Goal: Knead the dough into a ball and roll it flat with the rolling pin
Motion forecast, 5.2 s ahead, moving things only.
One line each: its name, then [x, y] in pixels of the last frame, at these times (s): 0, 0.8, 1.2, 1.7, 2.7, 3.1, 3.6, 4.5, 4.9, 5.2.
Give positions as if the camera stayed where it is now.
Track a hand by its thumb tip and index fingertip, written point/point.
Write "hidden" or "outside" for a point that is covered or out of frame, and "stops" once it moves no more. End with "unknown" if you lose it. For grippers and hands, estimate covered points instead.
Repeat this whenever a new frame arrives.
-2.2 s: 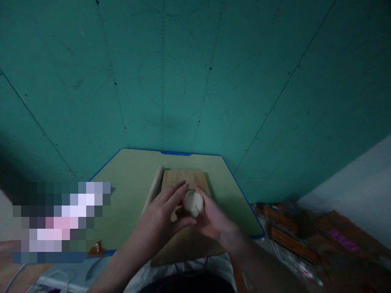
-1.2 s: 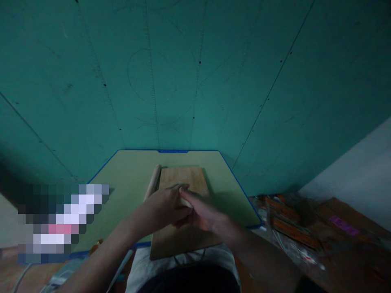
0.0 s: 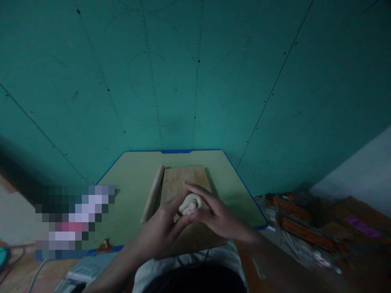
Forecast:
white dough ball: [191, 204] [192, 207] [199, 207] [195, 212] [200, 203] [192, 210] [190, 218] [185, 211] [180, 214] [182, 209]
left hand: [193, 212]/[195, 198] [191, 204]/[194, 215] [115, 201]/[115, 196] [187, 233]/[184, 203] [196, 218]/[192, 197] [190, 221]/[188, 204] [187, 221]/[195, 215] [187, 222]/[183, 202] [183, 219]/[178, 209] [179, 194]/[176, 207]
right hand: [193, 216]/[185, 184] [189, 201]/[182, 197] [197, 200]/[196, 195] [190, 211]/[187, 204] [196, 191]/[188, 190] [190, 201]/[184, 200] [180, 237]/[178, 200] [178, 230]/[178, 186] [177, 225]/[176, 207] [177, 220]/[183, 216]

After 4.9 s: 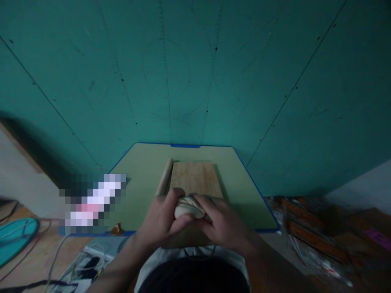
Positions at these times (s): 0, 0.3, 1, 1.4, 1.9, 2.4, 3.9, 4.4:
white dough ball: [189, 208] [191, 204] [196, 196] [195, 188] hidden hidden hidden [196, 211]
left hand: [193, 214]/[187, 203] [189, 188]/[184, 201] [185, 191]/[187, 195] [191, 177]/[189, 184] [191, 197]/[190, 172] [168, 171]/[195, 170] [191, 177]/[194, 188] [170, 169]/[185, 172]
right hand: [186, 219]/[184, 201] [185, 214]/[191, 210] [192, 190]/[189, 197] [198, 180]/[194, 178] [178, 208]/[170, 184] unknown

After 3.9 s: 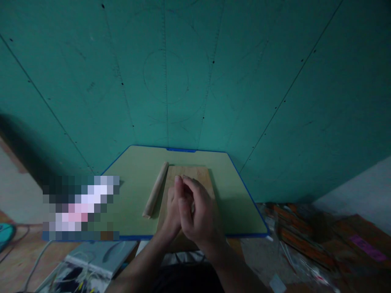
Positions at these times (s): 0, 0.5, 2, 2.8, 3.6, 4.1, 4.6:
white dough ball: hidden [190, 213] [193, 212] [198, 204] [196, 205] [191, 204] [195, 215]
left hand: [186, 180]/[188, 191] [166, 171]/[181, 175] [198, 221]/[201, 197] [194, 203]/[197, 199] [196, 208]/[194, 208] [189, 199]/[184, 204] [194, 213]/[197, 220]
right hand: [183, 199]/[181, 179] [194, 199]/[183, 212] [197, 199]/[187, 198] [197, 202]/[194, 197] [195, 208]/[192, 198] [193, 212]/[190, 193] [184, 239]/[183, 200]

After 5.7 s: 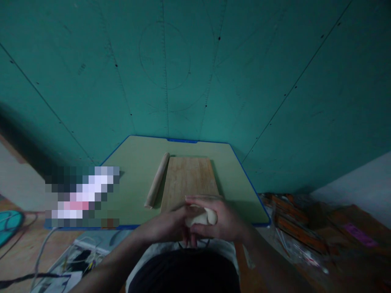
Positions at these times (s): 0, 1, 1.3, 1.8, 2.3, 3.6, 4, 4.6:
white dough ball: [202, 217] [199, 223] [197, 217] [192, 212] [192, 210] [197, 219] [193, 211] [187, 198]
left hand: [199, 207]/[202, 222] [193, 205]/[203, 211] [195, 206]/[200, 202] [196, 213]/[197, 194] [196, 220]/[197, 183] [192, 203]/[204, 215] [182, 189]/[197, 189] [182, 177]/[190, 178]
right hand: [188, 233]/[181, 203] [179, 242]/[187, 211] [179, 230]/[180, 198] [179, 228]/[184, 183] [173, 237]/[182, 187] [185, 227]/[181, 200] [180, 212]/[192, 222] [178, 188]/[176, 186]

